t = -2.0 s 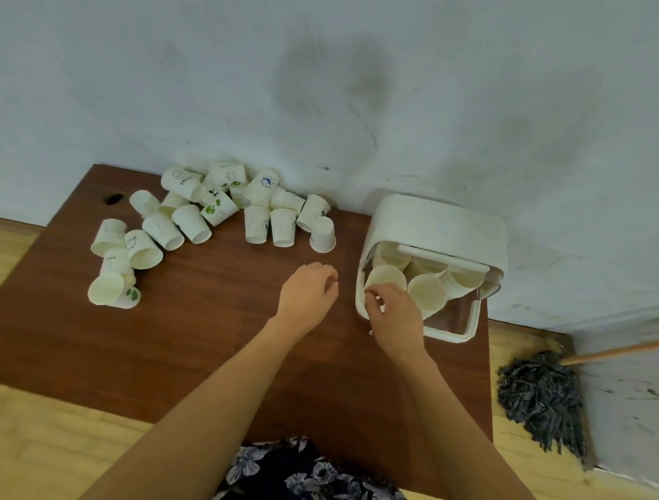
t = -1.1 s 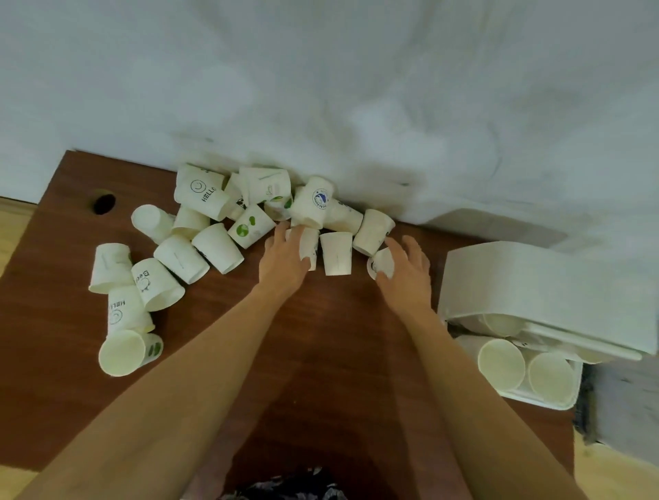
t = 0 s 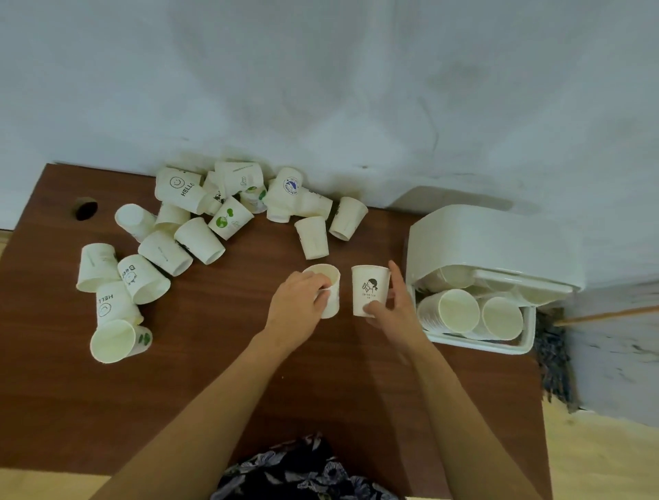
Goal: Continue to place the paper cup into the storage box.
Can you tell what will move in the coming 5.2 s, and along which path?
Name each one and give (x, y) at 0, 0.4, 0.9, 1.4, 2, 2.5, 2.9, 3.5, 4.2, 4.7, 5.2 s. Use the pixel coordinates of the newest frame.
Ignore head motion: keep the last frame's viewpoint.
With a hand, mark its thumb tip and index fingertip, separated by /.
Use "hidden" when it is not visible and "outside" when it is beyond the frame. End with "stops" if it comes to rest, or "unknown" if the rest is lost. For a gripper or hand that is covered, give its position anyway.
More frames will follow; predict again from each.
white paper cup: (324, 289) (431, 285) (494, 311) (473, 311) (458, 306) (462, 312) (462, 312) (462, 312) hidden hidden hidden
paper cup with cartoon face: (370, 290) (479, 307) (560, 326) (525, 320) (502, 314) (503, 317) (503, 317) (503, 317) hidden hidden hidden
white paper cup: (312, 237) (312, 237) (312, 237) (312, 237) (312, 237) (312, 237) (318, 235) (301, 247) (461, 290) (469, 302) (460, 303)
paper cup with percent sign: (348, 218) (348, 218) (348, 218) (348, 218) (348, 218) (348, 218) (377, 245) (364, 252) (510, 295) (501, 313) (497, 313)
left hand: (328, 287)/(329, 279) (430, 306)/(434, 295) (497, 334)/(499, 323) (493, 326)/(483, 322) (481, 322)/(473, 323) (363, 268)/(358, 263) (326, 243)/(314, 213) (307, 250)/(305, 249) (479, 311)/(478, 294) (499, 325)/(485, 324) (485, 321)/(470, 326)
right hand: (364, 306)/(389, 262) (458, 322)/(490, 309) (551, 347)/(546, 341) (528, 340)/(522, 329) (505, 335)/(502, 340) (419, 291)/(411, 285) (376, 249)/(388, 229) (375, 252)/(372, 240) (539, 329)/(532, 316) (535, 338)/(523, 328) (511, 335)/(498, 329)

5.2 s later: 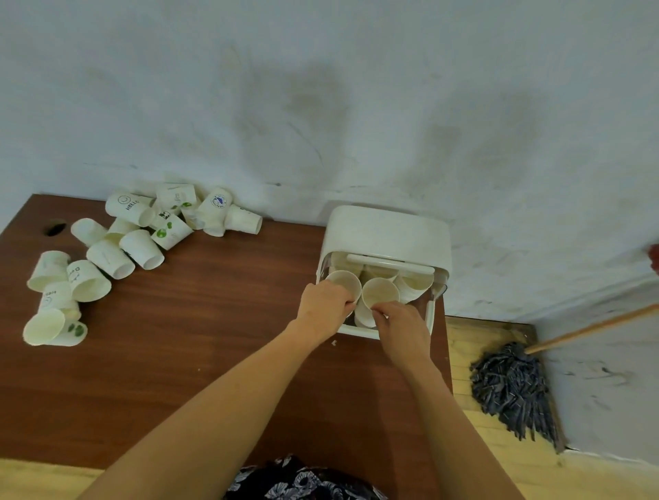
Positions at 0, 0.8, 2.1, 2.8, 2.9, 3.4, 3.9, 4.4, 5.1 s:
white paper cup: (344, 287) (330, 289) (330, 289) (330, 289) (330, 289) hidden hidden hidden hidden
paper cup with percent sign: (378, 296) (362, 295) (362, 295) (362, 295) (362, 295) hidden hidden hidden hidden
paper cup with green leaves: (54, 329) (54, 329) (57, 290) (149, 278) (171, 274) (316, 270) (344, 274) (344, 290) (334, 289)
paper cup with black lettering: (89, 280) (89, 280) (93, 283) (190, 304) (216, 305) (374, 294) (388, 292) (378, 296) (374, 294)
left hand: (355, 296)/(349, 305) (121, 306)/(126, 298) (56, 291)/(54, 296) (139, 285)/(135, 292) (162, 285)/(163, 288) (314, 284)/(323, 268) (342, 286)/(349, 275) (344, 294)/(346, 295) (131, 293)/(137, 284)
right hand: (378, 308)/(373, 307) (180, 316)/(183, 311) (98, 264)/(102, 267) (200, 311)/(195, 301) (226, 315)/(226, 303) (390, 315)/(389, 302) (405, 307)/(406, 297) (377, 310)/(376, 305) (176, 304)/(185, 295)

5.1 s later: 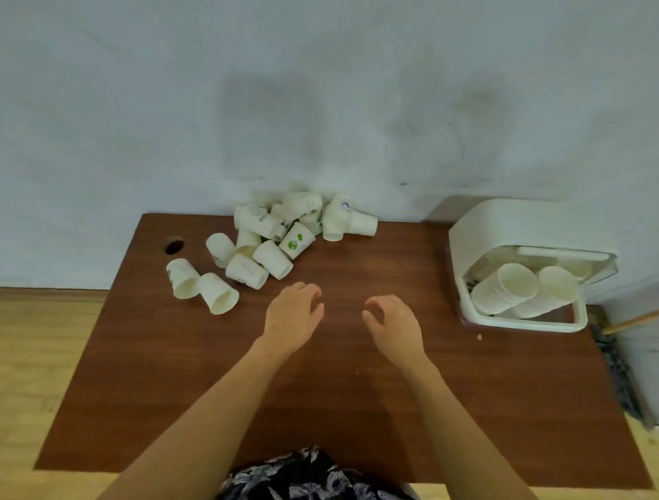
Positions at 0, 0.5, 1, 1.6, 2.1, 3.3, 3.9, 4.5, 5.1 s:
paper cup with green print: (184, 278) (178, 270) (194, 280) (207, 283) (284, 306) (527, 273) (527, 272) (517, 275) (514, 282)
paper cup with HELLO smiley: (217, 293) (217, 293) (218, 295) (241, 291) (313, 288) (608, 289) (571, 280) (569, 275) (555, 285)
left hand: (322, 301)/(321, 292) (189, 288)/(189, 273) (178, 286)/(187, 268) (175, 277)/(171, 265) (258, 286)/(263, 281) (526, 269)/(520, 267) (535, 268)/(529, 270) (524, 269)/(521, 269) (541, 287)/(532, 286)
right hand: (365, 309)/(366, 299) (249, 307)/(252, 299) (219, 292)/(223, 280) (239, 288)/(236, 279) (302, 305)/(300, 293) (616, 305)/(616, 294) (586, 300)/(577, 290) (583, 295)/(574, 285) (563, 295)/(551, 301)

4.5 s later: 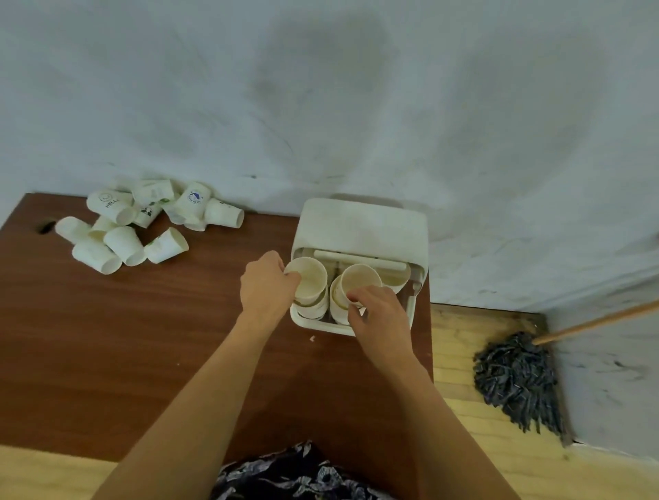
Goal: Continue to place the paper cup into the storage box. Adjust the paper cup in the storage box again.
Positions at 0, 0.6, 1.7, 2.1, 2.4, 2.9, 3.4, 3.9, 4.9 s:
white paper cup with faint text: (97, 257) (97, 257) (97, 257) (97, 257) (102, 252) (100, 251) (169, 248) (286, 267) (309, 287)
paper cup with green leaves: (167, 245) (167, 245) (167, 245) (167, 245) (167, 245) (164, 251) (231, 268) (355, 287) (347, 292)
left hand: (292, 275)/(285, 276) (321, 296)/(318, 294) (153, 274)/(154, 266) (98, 251)/(91, 239) (104, 255)/(96, 244) (91, 249)/(96, 245) (160, 257)/(166, 245) (285, 285)/(291, 271) (307, 290)/(301, 275)
right hand: (352, 307)/(346, 296) (343, 306)/(340, 311) (202, 287)/(203, 281) (157, 255)/(162, 249) (155, 239)/(170, 227) (154, 247)/(160, 245) (218, 282)/(228, 274) (352, 308)/(352, 298) (355, 310)/(366, 290)

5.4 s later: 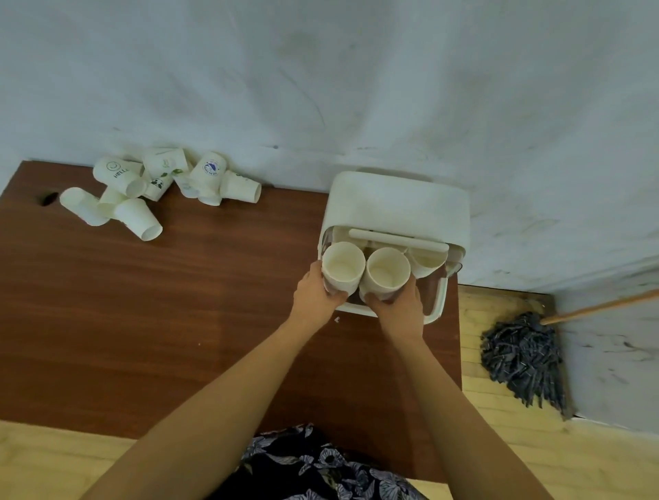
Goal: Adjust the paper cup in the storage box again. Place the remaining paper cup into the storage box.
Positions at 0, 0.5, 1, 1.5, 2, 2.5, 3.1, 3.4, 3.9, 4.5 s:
white paper cup with faint text: (343, 263) (350, 253) (356, 246) (353, 248) (350, 255) hidden hidden hidden hidden hidden
paper cup with green leaves: (387, 269) (393, 256) (394, 264) (394, 261) (391, 263) hidden hidden hidden hidden hidden
white paper cup: (138, 219) (138, 219) (138, 219) (138, 219) (138, 219) (138, 219) (149, 219) (155, 231) (162, 232) (245, 271)
paper cup with blue logo: (209, 172) (209, 172) (209, 172) (209, 172) (209, 172) (209, 172) (209, 172) (208, 170) (206, 231) (301, 298)
stack of nested paper cups: (342, 270) (349, 259) (355, 253) (352, 256) (348, 261) stops
stack of nested paper cups: (384, 275) (390, 262) (393, 269) stops
left hand: (349, 293)/(328, 265) (366, 273)/(340, 250) (373, 267)/(345, 245) (359, 278)/(338, 255) (272, 271)/(265, 253) (135, 239)/(130, 227) (138, 222)/(136, 203) (138, 225)/(147, 217) (146, 233)/(150, 221) (233, 281)/(242, 270)
right hand: (363, 293)/(400, 266) (365, 272)/(403, 253) (370, 282)/(409, 261) (373, 287)/(399, 271) (322, 295)/(324, 290) (200, 246)/(206, 239) (192, 189)/(194, 169) (202, 176)/(208, 174) (201, 239)/(201, 226) (290, 323)/(297, 316)

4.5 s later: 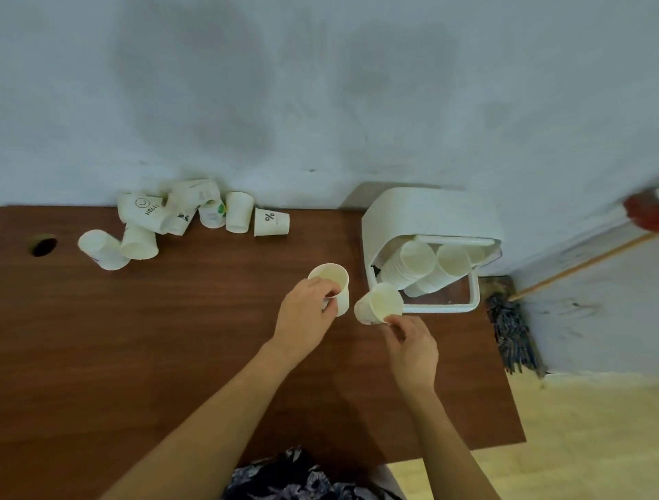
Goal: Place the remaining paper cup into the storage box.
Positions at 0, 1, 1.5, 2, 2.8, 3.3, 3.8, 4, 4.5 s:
white paper cup: (331, 288) (464, 293) (479, 292) (465, 279) (464, 289) (464, 289) hidden hidden hidden
paper cup with blue logo: (379, 304) (455, 282) (462, 281) hidden hidden hidden hidden hidden hidden
paper cup with percent sign: (272, 223) (272, 223) (272, 223) (272, 223) (272, 223) (272, 223) (272, 248) (270, 248) (276, 265)
paper cup with green leaves and faint text: (196, 193) (196, 193) (196, 193) (196, 193) (196, 193) (196, 193) (196, 193) (194, 192) (212, 228)
left hand: (333, 298)/(337, 286) (482, 304)/(482, 297) (501, 303)/(499, 298) (484, 293)/(480, 288) (405, 301)/(401, 298) (286, 268)/(272, 263) (209, 211)/(186, 204) (199, 198)/(181, 200) (215, 224)/(214, 227)
right hand: (384, 328)/(387, 320) (473, 294)/(469, 302) (478, 303)/(466, 293) (510, 308)/(498, 298) (425, 312)/(420, 309) (344, 282)/(339, 278) (284, 251)/(270, 227) (277, 252)/(262, 222) (269, 263)/(276, 246)

